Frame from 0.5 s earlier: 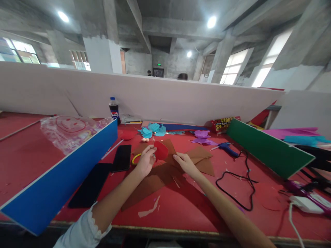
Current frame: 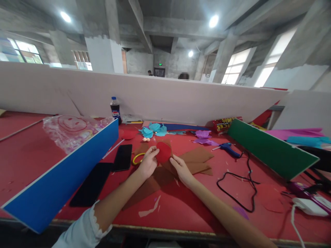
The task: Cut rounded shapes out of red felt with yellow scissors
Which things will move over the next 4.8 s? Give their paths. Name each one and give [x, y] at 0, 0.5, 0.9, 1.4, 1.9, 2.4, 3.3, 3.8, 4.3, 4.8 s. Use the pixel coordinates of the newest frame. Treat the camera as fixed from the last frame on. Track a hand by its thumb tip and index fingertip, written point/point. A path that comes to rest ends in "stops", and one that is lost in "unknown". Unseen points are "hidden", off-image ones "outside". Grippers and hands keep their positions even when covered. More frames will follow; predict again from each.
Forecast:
red felt petal shape: [163, 152] [166, 158] [168, 157] [167, 155] [167, 154] [176, 147] [193, 136] [183, 143] [183, 145] [181, 146]
small brown sheet: [167, 166] [167, 162] [169, 161] [170, 160] [170, 159] [179, 155] [193, 148] [186, 154] stops
yellow-handled scissors: [139, 158] [139, 158] [139, 158] [139, 158] [139, 158] [139, 158] [158, 153] [163, 160] stops
left hand: [160, 150]/[158, 150] [165, 156]/[162, 143] [169, 162]/[170, 155] [169, 160]/[170, 154] [169, 158]/[169, 156] [166, 158]/[167, 160] [152, 162]/[157, 151] [157, 165]/[163, 159] [157, 165]/[163, 160] [157, 167]/[164, 157]
right hand: [171, 158]/[165, 154] [171, 158]/[167, 152] [175, 156]/[171, 156] [175, 156]/[173, 157] [175, 155]/[174, 157] [185, 148]/[182, 148] [201, 139]/[199, 138] [191, 144]/[189, 145] [190, 145]/[188, 145] [189, 146]/[187, 147]

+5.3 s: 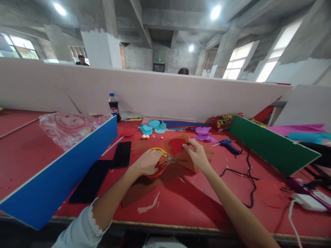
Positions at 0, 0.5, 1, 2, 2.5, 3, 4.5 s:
red felt petal shape: [177, 145] [177, 146] [175, 146] [177, 145] [168, 154] [167, 156] [166, 156]
small brown sheet: [181, 154] [181, 155] [180, 154] [179, 153] [171, 161] [170, 163] [168, 162]
yellow-handled scissors: [165, 160] [166, 161] [167, 163] [159, 159] [159, 160] [142, 160] [142, 160]
left hand: [160, 166]/[165, 157] [160, 165]/[163, 163] [162, 167]/[166, 160] [159, 164]/[155, 160] [161, 152]/[163, 156] [162, 150]/[164, 150] [163, 153]/[162, 150]
right hand: [184, 145]/[183, 145] [185, 145]/[183, 144] [183, 146]/[181, 146] [183, 147]/[181, 147] [174, 156]/[172, 155] [172, 158]/[169, 155] [171, 157]/[167, 154]

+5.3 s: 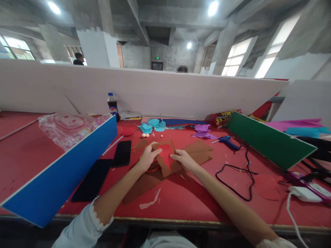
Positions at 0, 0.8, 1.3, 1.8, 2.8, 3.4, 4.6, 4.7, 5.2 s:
red felt petal shape: [165, 154] [167, 154] [172, 150] [175, 145] [176, 140] [177, 141] [175, 143] stops
small brown sheet: [168, 160] [169, 160] [172, 155] [176, 150] [177, 146] [177, 147] [175, 148] stops
yellow-handled scissors: [142, 158] [142, 158] [156, 158] [155, 150] [159, 147] stops
left hand: [162, 149]/[161, 147] [162, 150]/[161, 148] [157, 159]/[152, 158] [151, 157]/[149, 154] [156, 158]/[158, 151] stops
right hand: [171, 156]/[167, 154] [171, 155]/[168, 154] [176, 150]/[174, 149] [180, 145]/[179, 145] [181, 143]/[179, 142] [182, 143]/[180, 143] [180, 145]/[178, 145] stops

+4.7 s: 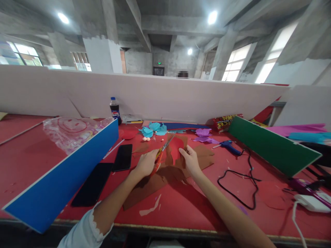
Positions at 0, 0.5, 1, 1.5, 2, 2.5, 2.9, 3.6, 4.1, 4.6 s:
red felt petal shape: [176, 147] [175, 148] [175, 148] [175, 149] [175, 149] [175, 149] [175, 150] [175, 151] [177, 153] [179, 155]
small brown sheet: [176, 153] [176, 154] [176, 153] [175, 154] [175, 155] [176, 155] [176, 155] [176, 156] [178, 158] [181, 160]
yellow-handled scissors: [161, 152] [161, 152] [161, 152] [160, 152] [160, 151] [159, 151] [157, 149] [154, 149] [157, 154] [159, 155]
left hand: [158, 162]/[160, 154] [158, 162]/[160, 155] [157, 162]/[160, 156] [156, 160]/[160, 150] [157, 161]/[160, 150] [155, 160]/[157, 155] [152, 157]/[157, 150] [150, 157]/[156, 148] [151, 162]/[159, 152] [153, 162]/[160, 154]

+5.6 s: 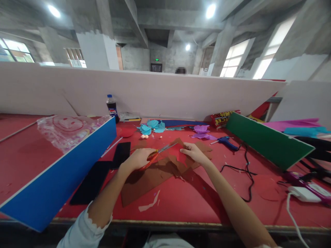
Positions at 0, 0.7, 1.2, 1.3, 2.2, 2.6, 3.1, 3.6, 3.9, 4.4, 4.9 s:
red felt petal shape: [178, 152] [178, 153] [179, 153] [179, 153] [179, 156] [178, 156] [177, 157] [176, 157] [176, 157] [173, 160] [169, 161]
small brown sheet: [179, 156] [180, 157] [181, 157] [181, 158] [180, 160] [180, 161] [179, 163] [179, 164] [178, 164] [176, 165] [173, 168]
yellow-handled scissors: [157, 153] [157, 154] [157, 154] [157, 153] [158, 155] [158, 155] [159, 155] [158, 155] [153, 150] [138, 158] [138, 158]
left hand: [153, 159]/[158, 153] [154, 160]/[158, 155] [155, 160]/[158, 153] [155, 160]/[158, 152] [156, 161]/[159, 154] [154, 161]/[157, 158] [155, 161]/[159, 154] [155, 161]/[157, 156] [151, 156]/[148, 152] [161, 153]/[163, 151] [164, 157]/[163, 161]
right hand: [181, 151]/[178, 149] [181, 151]/[179, 149] [182, 151]/[182, 152] [182, 151]/[183, 152] [180, 153]/[180, 154] [180, 153]/[181, 154] [179, 155]/[179, 156] [180, 155]/[184, 156] [179, 155]/[186, 155] [176, 157]/[182, 158] [174, 158]/[179, 160]

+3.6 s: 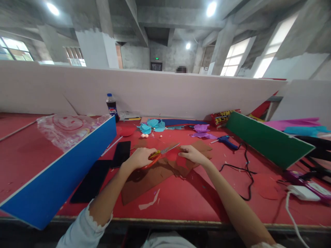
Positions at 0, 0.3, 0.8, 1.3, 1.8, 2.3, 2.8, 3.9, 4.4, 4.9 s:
red felt petal shape: [176, 156] [176, 156] [173, 159] [169, 160] [149, 153] [166, 148] [166, 150] [163, 153] [165, 153] [171, 150]
small brown sheet: [179, 163] [178, 163] [176, 164] [173, 167] [165, 156] [167, 149] [168, 149] [167, 147] [168, 148] [174, 145]
yellow-handled scissors: [158, 154] [153, 149] [138, 156] [138, 156] [138, 156] [138, 156] [138, 156] [138, 156] [138, 156] [151, 153]
left hand: [156, 160]/[157, 155] [151, 155]/[148, 151] [161, 152]/[163, 150] [164, 156]/[163, 160] [153, 144]/[153, 146] [161, 149]/[159, 153] [161, 151]/[161, 154] [159, 149]/[159, 150] [161, 151]/[160, 152] [152, 153]/[149, 153]
right hand: [179, 154]/[184, 155] [179, 154]/[186, 154] [176, 156]/[182, 156] [174, 157]/[179, 159] [172, 148]/[168, 151] [172, 152]/[173, 151] [173, 151]/[175, 154] [169, 152]/[166, 152] [170, 152]/[168, 150] [175, 148]/[174, 149]

